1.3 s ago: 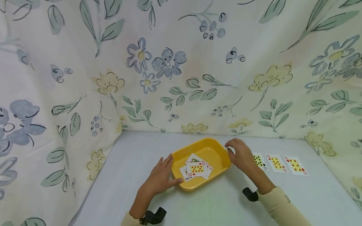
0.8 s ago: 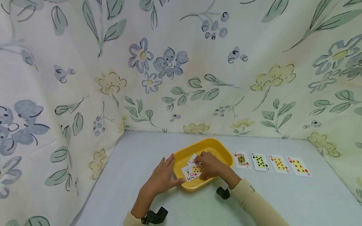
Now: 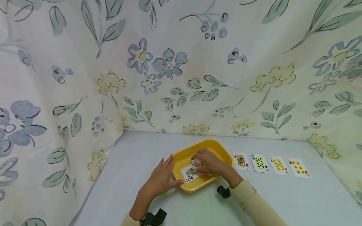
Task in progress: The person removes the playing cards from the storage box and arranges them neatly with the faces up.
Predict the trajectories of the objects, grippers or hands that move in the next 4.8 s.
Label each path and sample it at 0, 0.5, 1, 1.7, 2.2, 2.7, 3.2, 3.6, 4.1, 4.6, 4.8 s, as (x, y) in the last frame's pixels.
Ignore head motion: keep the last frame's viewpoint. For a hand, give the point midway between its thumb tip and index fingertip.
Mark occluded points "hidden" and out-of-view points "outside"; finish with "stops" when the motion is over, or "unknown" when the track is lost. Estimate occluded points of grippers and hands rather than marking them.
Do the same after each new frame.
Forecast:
king of clubs playing card: (191, 172) (189, 172) (192, 174) (194, 161) (218, 158) (243, 173) (246, 182) (246, 184) (245, 184) (245, 184) hidden
queen of hearts playing card: (196, 163) hidden hidden (212, 172) stops
ten of diamonds playing card: (202, 164) (209, 161) stops
right hand: (194, 166) (187, 176) (186, 172) (197, 157) (222, 156) (248, 171) (250, 179) (251, 183) (250, 175) (224, 155) (212, 163)

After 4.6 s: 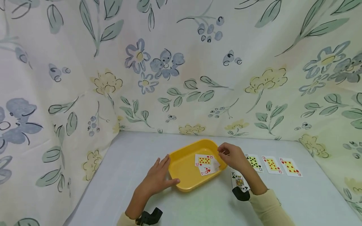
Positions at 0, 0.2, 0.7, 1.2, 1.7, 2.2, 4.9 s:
queen of hearts playing card: (208, 169) (208, 169) (208, 169) (208, 169) (200, 169) (203, 168) (259, 184)
ten of diamonds playing card: (204, 160) (204, 160) (201, 159) (198, 164) (198, 159) (198, 161) (183, 169)
right hand: (219, 154) (207, 163) (205, 166) (204, 169) (202, 161) (203, 159) (263, 184)

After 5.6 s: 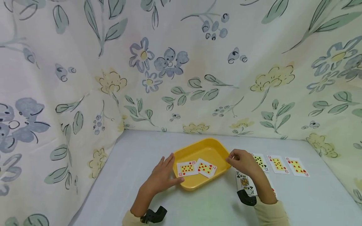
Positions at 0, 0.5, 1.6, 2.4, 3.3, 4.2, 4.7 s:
ten of diamonds playing card: (187, 168) (187, 168) (188, 168) (206, 161) (284, 184) stops
right hand: (228, 161) (196, 162) (188, 168) (209, 155) (294, 181) (297, 181) (288, 174)

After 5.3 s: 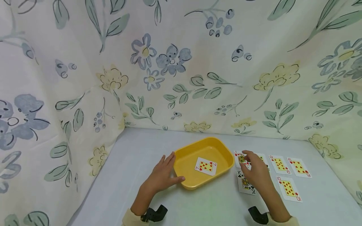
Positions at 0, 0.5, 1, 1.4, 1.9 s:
right hand: (243, 159) (209, 159) (203, 169) (206, 167) unknown

